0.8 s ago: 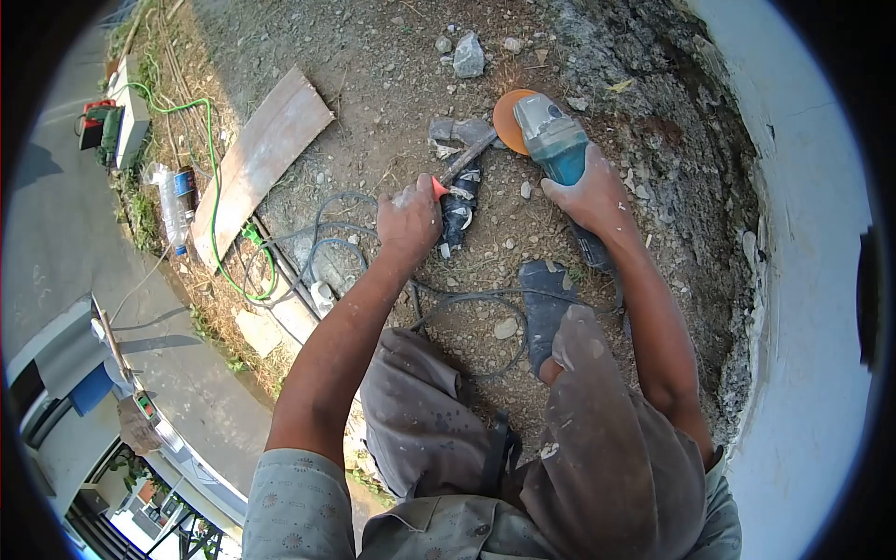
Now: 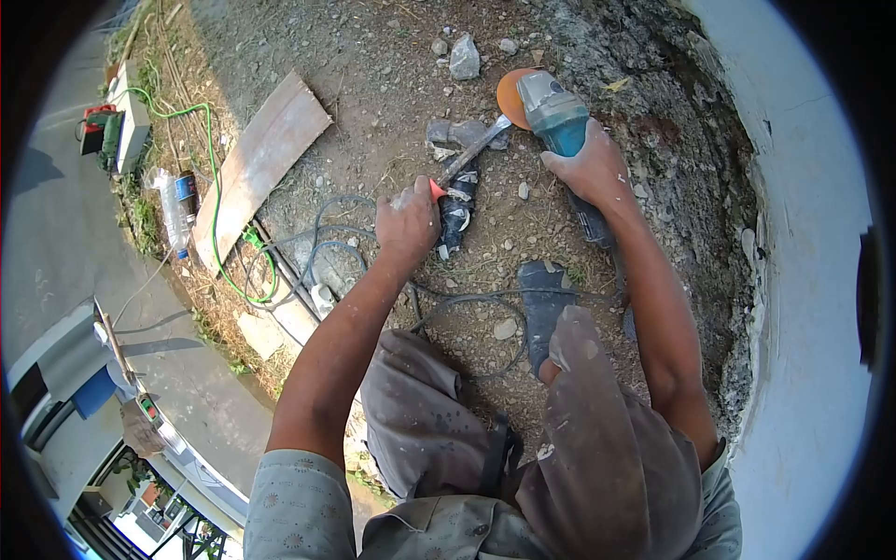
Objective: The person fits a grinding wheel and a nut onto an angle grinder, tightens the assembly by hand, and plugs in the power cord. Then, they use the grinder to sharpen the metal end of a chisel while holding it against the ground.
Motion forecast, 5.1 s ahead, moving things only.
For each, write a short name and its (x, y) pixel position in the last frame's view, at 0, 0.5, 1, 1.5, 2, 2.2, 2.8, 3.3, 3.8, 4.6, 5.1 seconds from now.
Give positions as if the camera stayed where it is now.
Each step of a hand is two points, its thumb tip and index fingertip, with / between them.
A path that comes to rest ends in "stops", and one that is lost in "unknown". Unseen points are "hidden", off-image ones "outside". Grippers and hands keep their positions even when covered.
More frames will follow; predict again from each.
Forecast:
teal angle grinder with orange disc: (564, 136) (561, 163) (560, 156) (558, 153) (556, 152) (556, 151) (556, 151) (556, 149) (556, 138) (563, 166) (558, 155)
right hand: (550, 157)/(585, 134) (545, 189)/(582, 158) (544, 183)/(581, 153) (545, 180)/(580, 153) (545, 178)/(580, 150) (545, 178)/(580, 151) (545, 178)/(579, 146) (546, 176)/(579, 147) (539, 162)/(576, 133) (546, 192)/(584, 162) (542, 181)/(578, 153)

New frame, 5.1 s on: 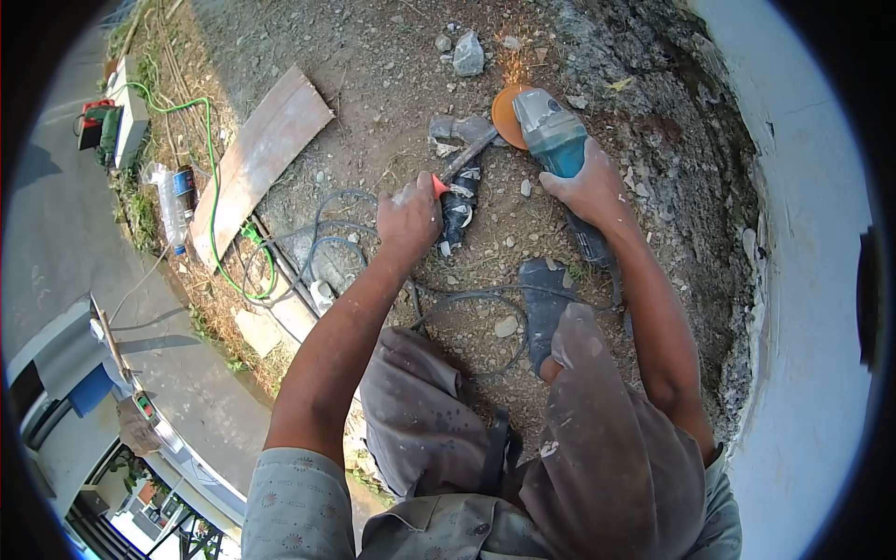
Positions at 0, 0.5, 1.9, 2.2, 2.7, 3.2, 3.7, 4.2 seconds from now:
teal angle grinder with orange disc: (561, 153) (563, 118) (558, 147) (564, 118) (604, 165) (599, 169) stops
right hand: (545, 178)/(581, 151) (543, 142)/(582, 119) (543, 171)/(579, 144) (543, 140)/(582, 118) (581, 184)/(616, 167) stops

